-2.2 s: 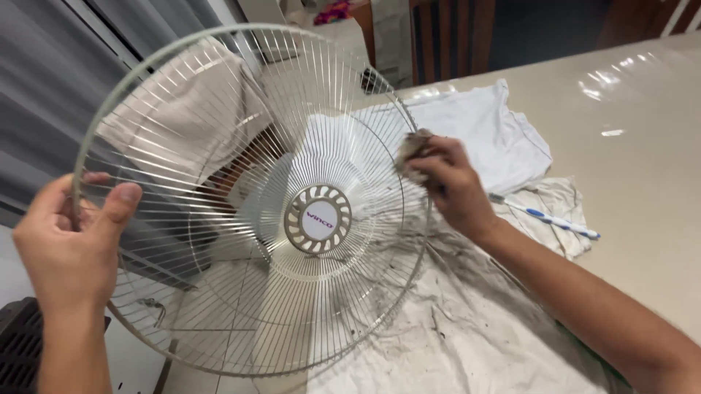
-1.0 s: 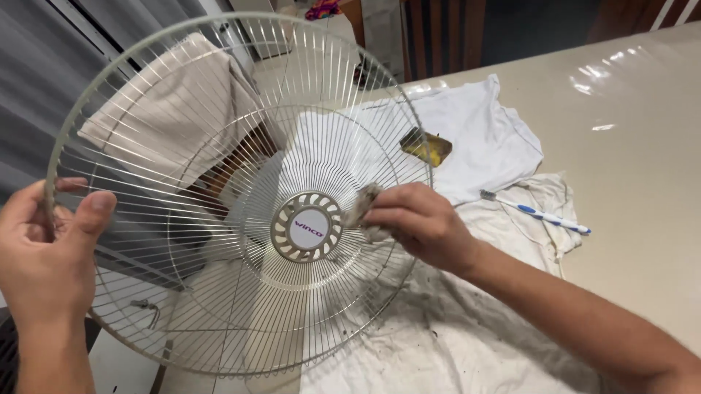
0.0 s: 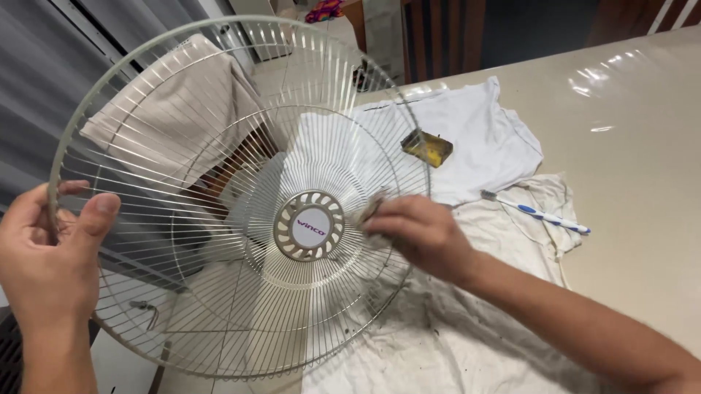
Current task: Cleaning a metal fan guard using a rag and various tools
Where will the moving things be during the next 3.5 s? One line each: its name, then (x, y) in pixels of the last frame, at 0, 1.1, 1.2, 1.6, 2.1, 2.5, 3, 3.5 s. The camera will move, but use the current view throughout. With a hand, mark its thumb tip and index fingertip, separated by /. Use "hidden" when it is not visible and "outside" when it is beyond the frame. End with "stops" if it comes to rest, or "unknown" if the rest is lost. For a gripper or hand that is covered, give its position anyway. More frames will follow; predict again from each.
round metal wire fan guard: (309, 225) (312, 221) (314, 222) (319, 218) (322, 226) (320, 229) (333, 234) (346, 235)
small dirty gray rag: (371, 221) (391, 277) (386, 267) (377, 288) (344, 278) (267, 200) (260, 218) (311, 127)
left hand: (113, 191)/(87, 188) (119, 184)/(93, 184) (120, 182)/(95, 182) (124, 176)/(99, 174) (124, 176)/(99, 175) (132, 172)/(102, 170) (148, 166)/(110, 153) (150, 169)/(111, 149)
right hand: (377, 236)/(373, 224) (394, 288)/(392, 285) (384, 286)/(380, 279) (379, 307)/(372, 301) (345, 293)/(342, 300) (278, 222)/(252, 201) (265, 230)/(248, 218) (314, 134)/(308, 128)

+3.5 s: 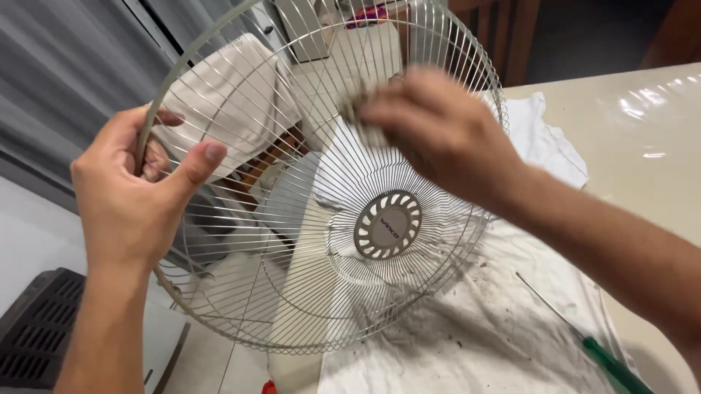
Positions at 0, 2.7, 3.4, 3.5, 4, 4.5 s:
round metal wire fan guard: (387, 224) (357, 238) (388, 268) (387, 268) (383, 261) (393, 269)
small dirty gray rag: (367, 115) (406, 195) (328, 210) (339, 219) (317, 220) (354, 248)
left hand: (218, 141)/(183, 121) (229, 74)/(256, 63) (311, 168)/(323, 148) (312, 170)/(322, 148) (315, 157)/(322, 133) (325, 158)/(333, 131)
right hand: (368, 122)/(365, 116) (425, 214)/(401, 148) (335, 223)/(316, 200) (347, 230)/(329, 218) (319, 235)/(306, 223) (365, 259)/(342, 248)

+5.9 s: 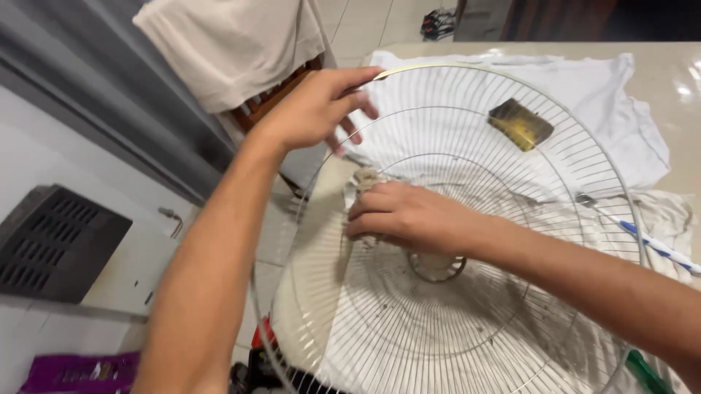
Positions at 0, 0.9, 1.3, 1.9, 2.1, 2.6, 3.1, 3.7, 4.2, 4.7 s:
round metal wire fan guard: (436, 254) (440, 223) (439, 240) (433, 233) (438, 227) (462, 195) (444, 201) (432, 209) (452, 205) (448, 209)
small dirty gray rag: (367, 199) (447, 261) (418, 288) (494, 195) (436, 263) (431, 307) (418, 350) (411, 336) (422, 297) (437, 256)
left hand: (369, 101)/(382, 71) (299, 300)/(281, 276) (339, 326)/(321, 294) (338, 346)/(301, 308) (350, 353)/(296, 316) (365, 375)/(292, 335) (356, 371)/(285, 330) (328, 366)/(285, 334) (361, 370)/(289, 342) (358, 368)/(282, 344)
right hand: (363, 233)/(348, 234) (452, 271)/(433, 245) (418, 308)/(406, 292) (501, 196)/(498, 178) (428, 299)/(415, 287) (430, 328)/(426, 322) (424, 357)/(413, 356) (407, 335)/(409, 327) (410, 298)/(409, 279) (439, 264)/(432, 240)

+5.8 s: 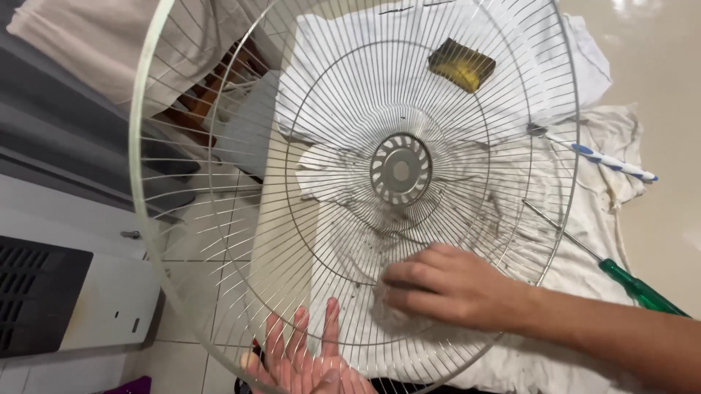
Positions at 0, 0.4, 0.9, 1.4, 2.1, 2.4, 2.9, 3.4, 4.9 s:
round metal wire fan guard: (401, 169) (387, 176) (391, 175) (396, 174) (395, 162) (374, 186) (413, 223) (413, 225) (418, 219)
small dirty gray rag: (396, 301) (400, 305) (368, 323) (355, 315) (321, 345) (359, 295) (362, 282) (366, 211) (337, 225)
left hand: (336, 359)/(248, 358) (283, 380)/(245, 353) (295, 379)/(255, 359) (268, 387)/(266, 346) (293, 362)/(266, 349) (326, 379)/(239, 343) (319, 354)/(280, 308) (272, 197)/(282, 184) (274, 212)/(287, 169)
right hand: (395, 306)/(391, 289) (395, 317)/(385, 286) (371, 322)/(358, 307) (362, 297)/(356, 299) outside/(310, 367) (377, 311)/(341, 289) (389, 300)/(352, 285) (383, 229)/(350, 208) (336, 259)/(336, 254)

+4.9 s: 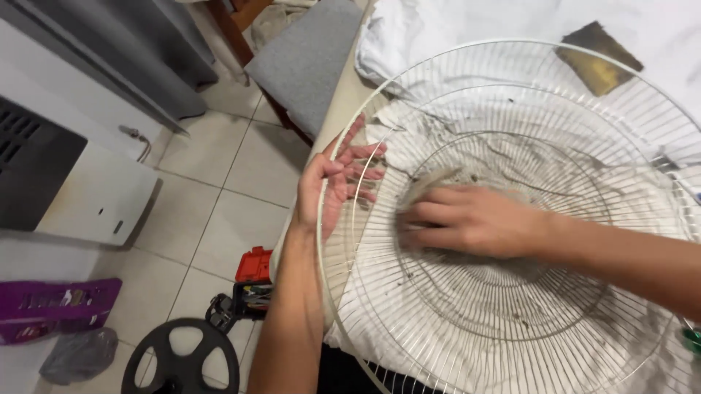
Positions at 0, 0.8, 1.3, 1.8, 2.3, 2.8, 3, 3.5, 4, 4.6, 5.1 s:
round metal wire fan guard: (506, 227) (506, 231) (511, 228) (514, 226) (519, 225) (516, 223) (517, 229) (523, 238) (520, 240) stops
small dirty gray rag: (425, 208) (391, 195) (404, 224) (402, 248) (395, 284) (399, 181) (453, 215) (460, 214) (437, 173) (461, 185) (456, 154)
left hand: (341, 166)/(363, 120) (336, 172)/(361, 121) (340, 169)/(362, 123) (341, 166)/(364, 119) (345, 171)/(365, 121) (340, 176)/(355, 128) (351, 176)/(368, 126) (350, 177)/(367, 127) (347, 180)/(363, 130) stops
right hand: (416, 247)/(410, 239) (407, 214)/(397, 204) (417, 259)/(404, 248) (414, 278)/(400, 277) (406, 322)/(386, 323) (423, 199)/(410, 190) (479, 237)/(467, 231) (475, 219)/(466, 218) (458, 191)/(442, 184) (478, 200)/(461, 191) (477, 172)/(461, 163)

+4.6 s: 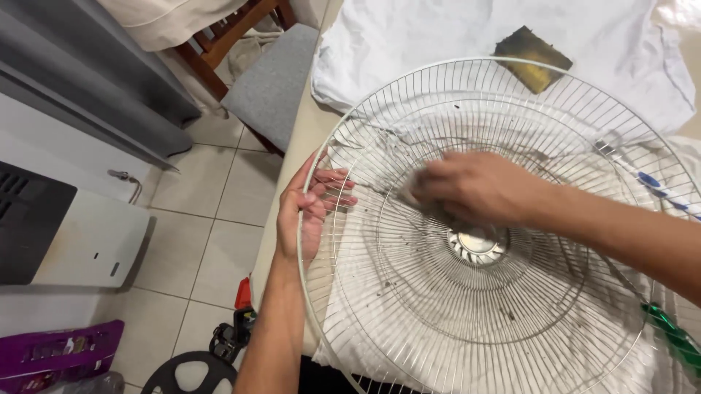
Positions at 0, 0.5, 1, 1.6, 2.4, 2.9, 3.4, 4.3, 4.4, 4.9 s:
round metal wire fan guard: (478, 236) (480, 238) (483, 239) (478, 242) (485, 245) (488, 249) (488, 250) (481, 247) (485, 252) (462, 211)
small dirty gray rag: (418, 190) (411, 161) (413, 162) (525, 97) (470, 186) (459, 204) (457, 205) (477, 187) (485, 196) (511, 103)
left hand: (313, 199)/(324, 152) (314, 202)/(326, 154) (317, 202)/(328, 155) (387, 115)/(364, 101) (418, 77)/(397, 83) (427, 76)/(402, 86) (430, 76)/(404, 86) (422, 83)/(403, 89) (421, 79)/(402, 88) (357, 64)/(332, 76)
right hand: (436, 202)/(419, 196) (433, 176)/(418, 169) (439, 182)/(420, 178) (541, 75)/(501, 64) (480, 211)/(460, 191) (467, 216)/(442, 201) (459, 205)/(440, 196) (492, 225)/(468, 200) (504, 224)/(471, 202) (510, 140)/(502, 85)

